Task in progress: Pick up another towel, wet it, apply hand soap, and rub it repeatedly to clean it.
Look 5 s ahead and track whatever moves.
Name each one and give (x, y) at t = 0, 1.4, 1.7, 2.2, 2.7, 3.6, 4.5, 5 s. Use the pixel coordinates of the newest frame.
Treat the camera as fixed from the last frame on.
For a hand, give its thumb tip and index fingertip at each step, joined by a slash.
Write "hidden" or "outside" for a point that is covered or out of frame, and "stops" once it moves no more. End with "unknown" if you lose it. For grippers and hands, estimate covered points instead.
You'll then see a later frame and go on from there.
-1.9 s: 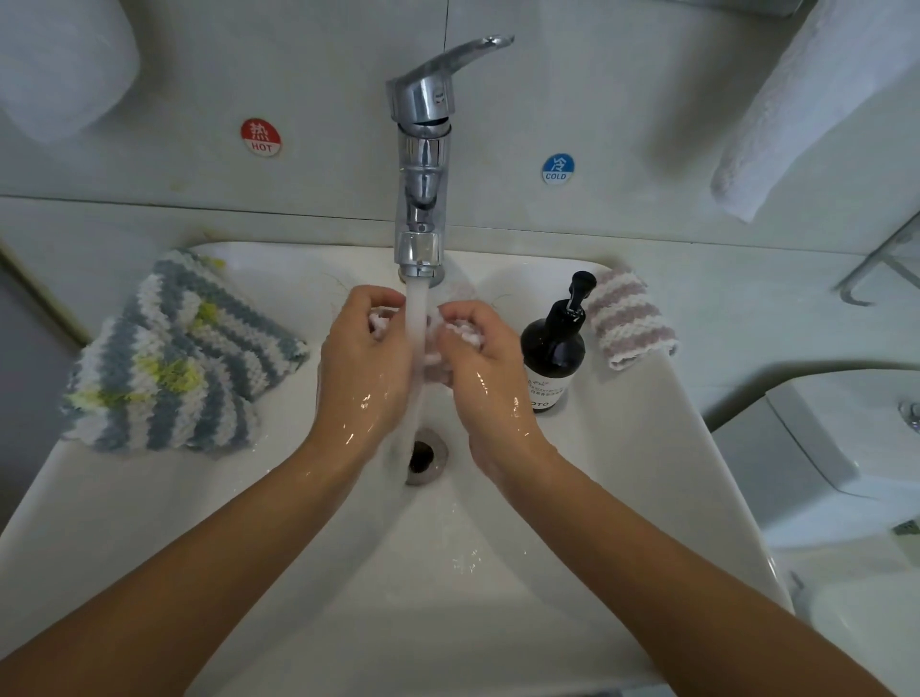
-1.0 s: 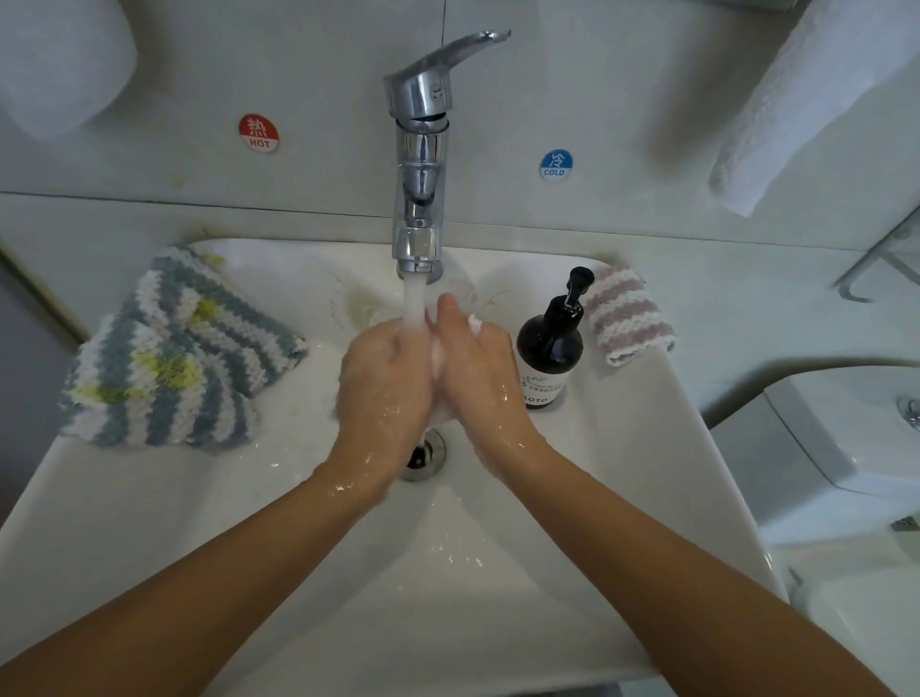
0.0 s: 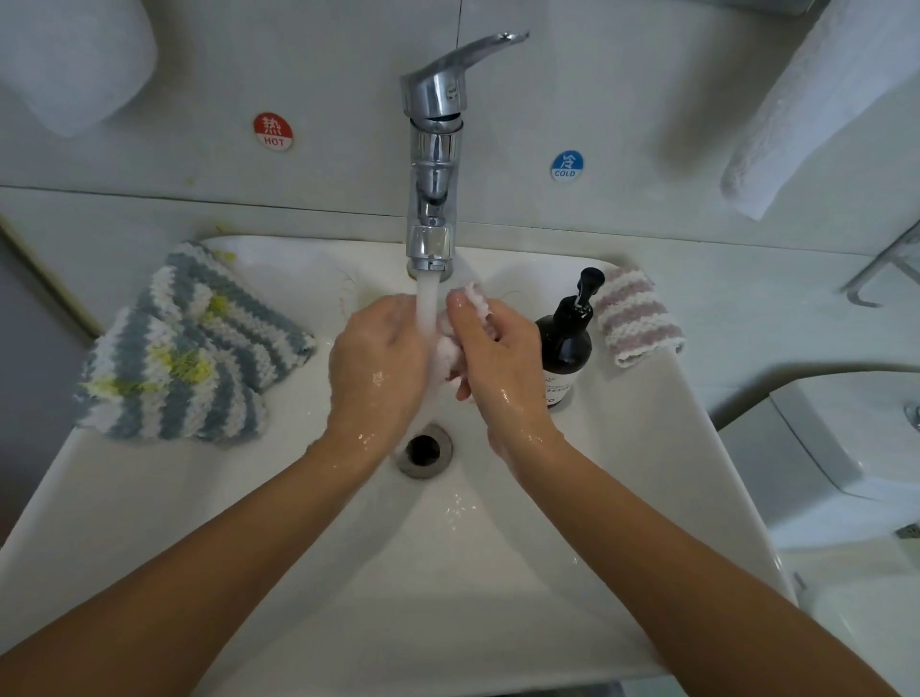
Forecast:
pink and white striped towel: (448, 342) (430, 353) (425, 359) (439, 334) (439, 333) (438, 345) (451, 334) (433, 354)
left hand: (419, 296)/(438, 330) (414, 301)/(437, 334) (414, 302)/(438, 336) (419, 289)/(430, 317) (427, 307)/(427, 288) (430, 304)/(443, 325) (430, 293)/(438, 296) (401, 299)/(442, 330)
right hand: (453, 290)/(447, 333) (421, 300)/(420, 350) (419, 320)/(402, 344) (433, 340)/(424, 307) (436, 310)/(430, 309) (443, 309)/(438, 299) (433, 322)/(422, 312) (420, 313)/(407, 357)

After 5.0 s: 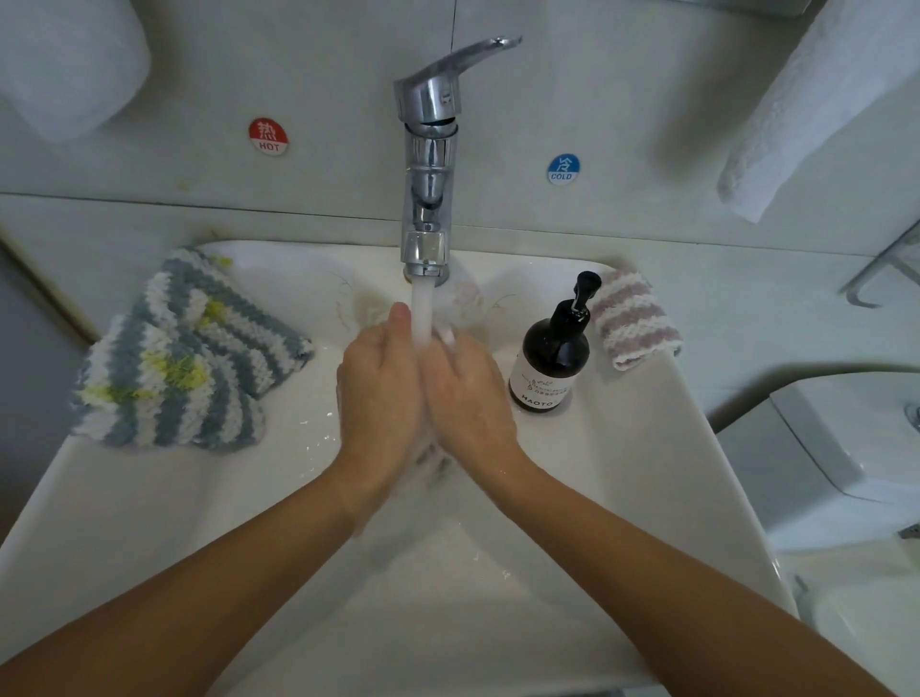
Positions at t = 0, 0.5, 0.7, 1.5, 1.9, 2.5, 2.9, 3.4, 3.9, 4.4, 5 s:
pink and white striped towel: (428, 359) (432, 362) (441, 355) (434, 343) (435, 352) (450, 340) (426, 364) (413, 341) (427, 369) (420, 366) (442, 338)
left hand: (396, 304)/(438, 335) (413, 300)/(418, 314) (444, 318)/(437, 307) (409, 295)/(419, 314) (433, 306)/(420, 298) (430, 299)/(441, 334) (391, 303)/(429, 350) (358, 298)/(382, 301) (419, 314)/(434, 341) (387, 301)/(409, 343) (388, 304)/(408, 314)
right hand: (415, 319)/(402, 363) (430, 288)/(404, 328) (434, 314)/(424, 341) (426, 344)/(413, 314) (448, 298)/(420, 320) (449, 352)/(441, 296) (401, 301)/(393, 347) (409, 309)/(416, 302) (429, 306)/(416, 342) (418, 314)/(414, 332) (450, 358)/(432, 304)

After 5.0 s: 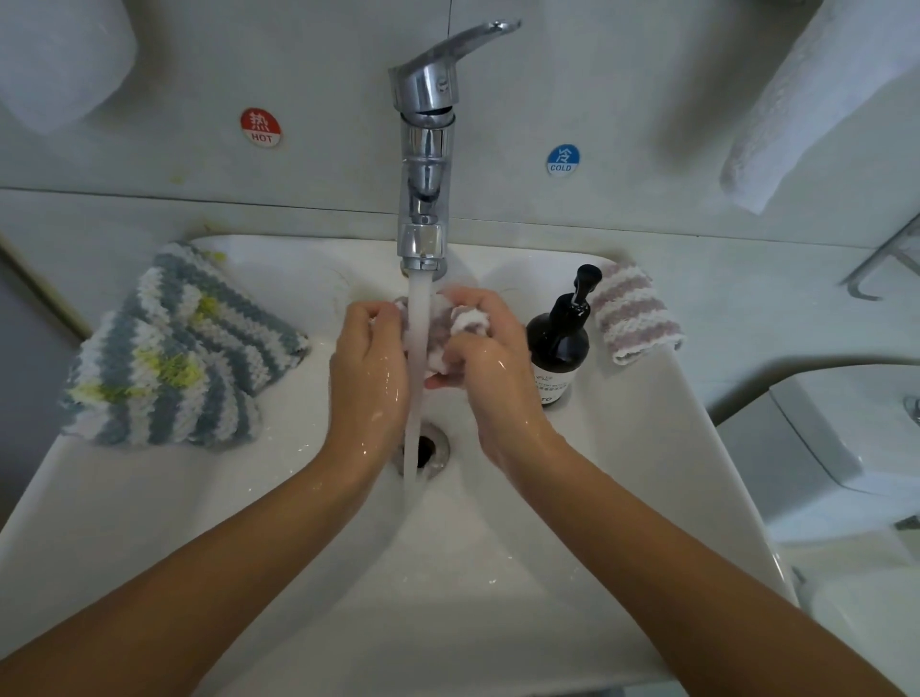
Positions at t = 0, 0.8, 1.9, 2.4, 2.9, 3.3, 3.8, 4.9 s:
pink and white striped towel: (440, 333) (413, 345) (416, 356) (438, 340) (425, 346) (417, 343) (446, 360) (440, 346)
left hand: (385, 299)/(405, 309) (375, 291)/(399, 327) (390, 313)/(408, 353) (397, 307)/(416, 322) (394, 291)/(382, 340) (388, 300)/(411, 327) (423, 321)/(450, 367) (429, 322)/(415, 298)
right hand: (448, 353)/(429, 299) (414, 315)/(421, 317) (419, 330)/(423, 365) (437, 309)/(456, 309) (444, 294)/(456, 337) (410, 310)/(406, 322) (447, 301)/(446, 351) (450, 341)/(435, 298)

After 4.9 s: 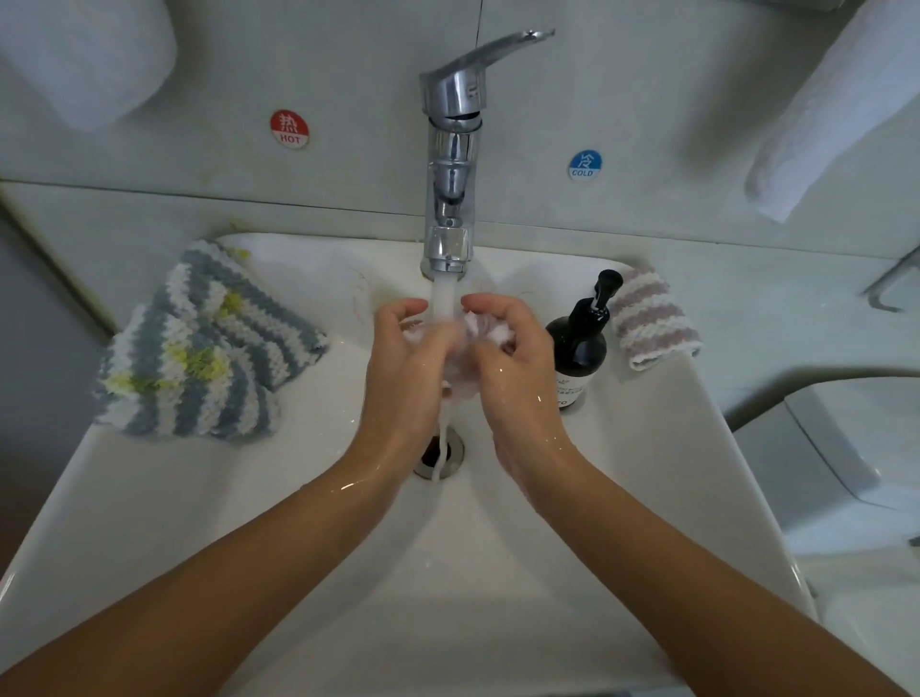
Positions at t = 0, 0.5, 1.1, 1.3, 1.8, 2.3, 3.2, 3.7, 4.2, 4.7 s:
pink and white striped towel: (460, 348) (443, 356) (443, 379) (442, 383) (453, 381) (440, 368) (450, 382) (443, 384) (467, 372) (444, 368)
left hand: (451, 324)/(436, 299) (448, 345)/(437, 313) (427, 326)/(453, 358) (423, 328)/(450, 362) (434, 321)/(422, 322) (421, 313)/(421, 333) (436, 334)/(449, 358) (422, 320)/(448, 347) (445, 328)/(464, 369) (434, 324)/(440, 336)
right hand: (470, 343)/(458, 301) (447, 313)/(440, 327) (425, 331)/(417, 371) (428, 337)/(423, 375) (453, 320)/(440, 362) (435, 340)/(421, 334) (450, 323)/(450, 369) (439, 320)/(426, 367) (468, 299)/(477, 338) (449, 312)/(442, 346)

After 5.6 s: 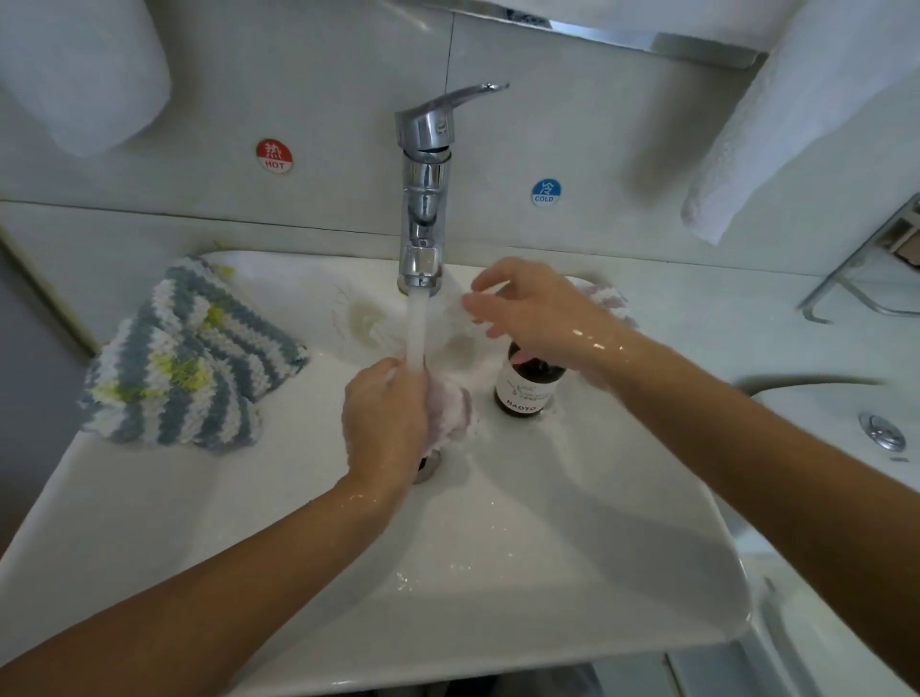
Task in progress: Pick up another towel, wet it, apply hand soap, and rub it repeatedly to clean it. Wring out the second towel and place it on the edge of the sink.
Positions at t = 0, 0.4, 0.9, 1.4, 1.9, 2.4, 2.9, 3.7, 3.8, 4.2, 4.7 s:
pink and white striped towel: (436, 407) (429, 406) (421, 393) (406, 386) (421, 388) (434, 357) (442, 382) (442, 365) (455, 372) (442, 399) (468, 365)
chrome faucet lever handle: (448, 105) (448, 105) (456, 128) stops
left hand: (412, 356)/(429, 389) (412, 341)/(420, 389) (399, 333)/(408, 375) (386, 320)/(403, 362) (401, 331)/(427, 379) (416, 327)/(413, 308) (427, 326)/(455, 377) (412, 351)/(388, 348) (420, 379)/(402, 342) (451, 349)/(439, 352) (410, 374)/(394, 379)
right hand: (457, 292)/(465, 284) (495, 155)/(484, 48) (484, 235)/(513, 124) (400, 330)/(391, 344) (424, 335)/(412, 387) (446, 319)/(438, 327) (444, 332)/(442, 371) (490, 316)/(485, 290) (477, 313)/(468, 290) (449, 318)/(434, 273) (495, 270)/(508, 292)

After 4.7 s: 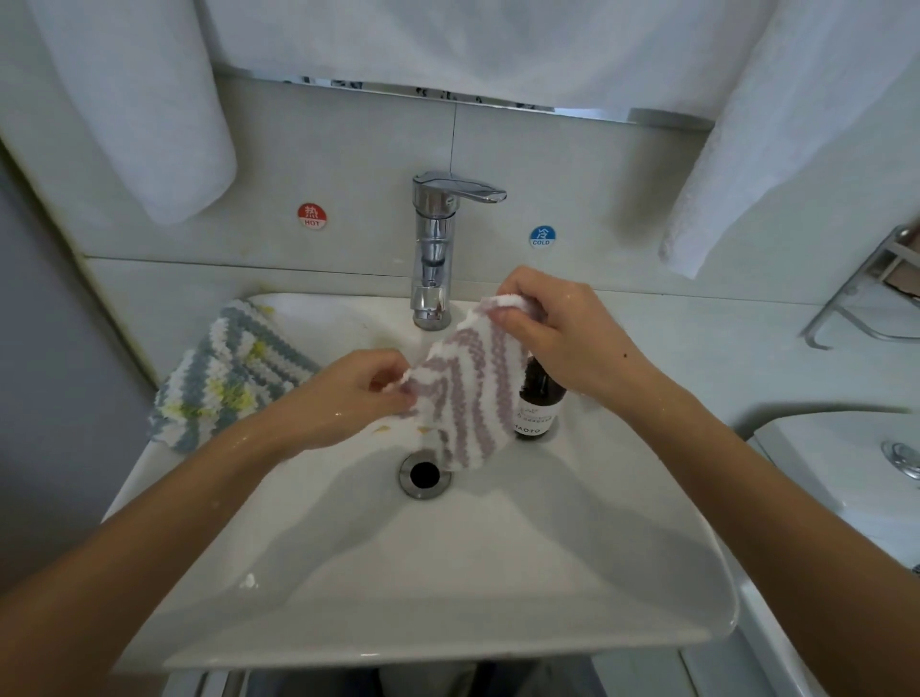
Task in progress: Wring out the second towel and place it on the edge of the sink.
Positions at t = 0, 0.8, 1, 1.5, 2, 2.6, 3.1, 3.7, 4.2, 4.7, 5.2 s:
pink and white striped towel: (469, 385) (446, 406) (441, 408) (430, 421) (427, 417) (426, 417) (416, 410) (428, 423) (457, 422) (550, 420) (648, 385)
left hand: (420, 394)/(406, 399) (365, 338)/(372, 359) (371, 343)/(376, 353) (343, 379)/(380, 353) (353, 370)/(362, 338) (323, 360)/(352, 354) (314, 358)/(334, 346) (329, 383)/(334, 388) (446, 395)/(448, 382) (522, 393)/(502, 332) (643, 401)/(627, 335)
right hand: (488, 305)/(500, 323) (511, 367)/(535, 389) (508, 360)/(520, 380) (520, 374)/(509, 368) (510, 395)/(504, 357) (519, 373)/(505, 361) (515, 394)/(511, 377) (526, 387)/(524, 395) (472, 389)/(464, 382) (579, 375)/(561, 376) (683, 338)/(675, 349)

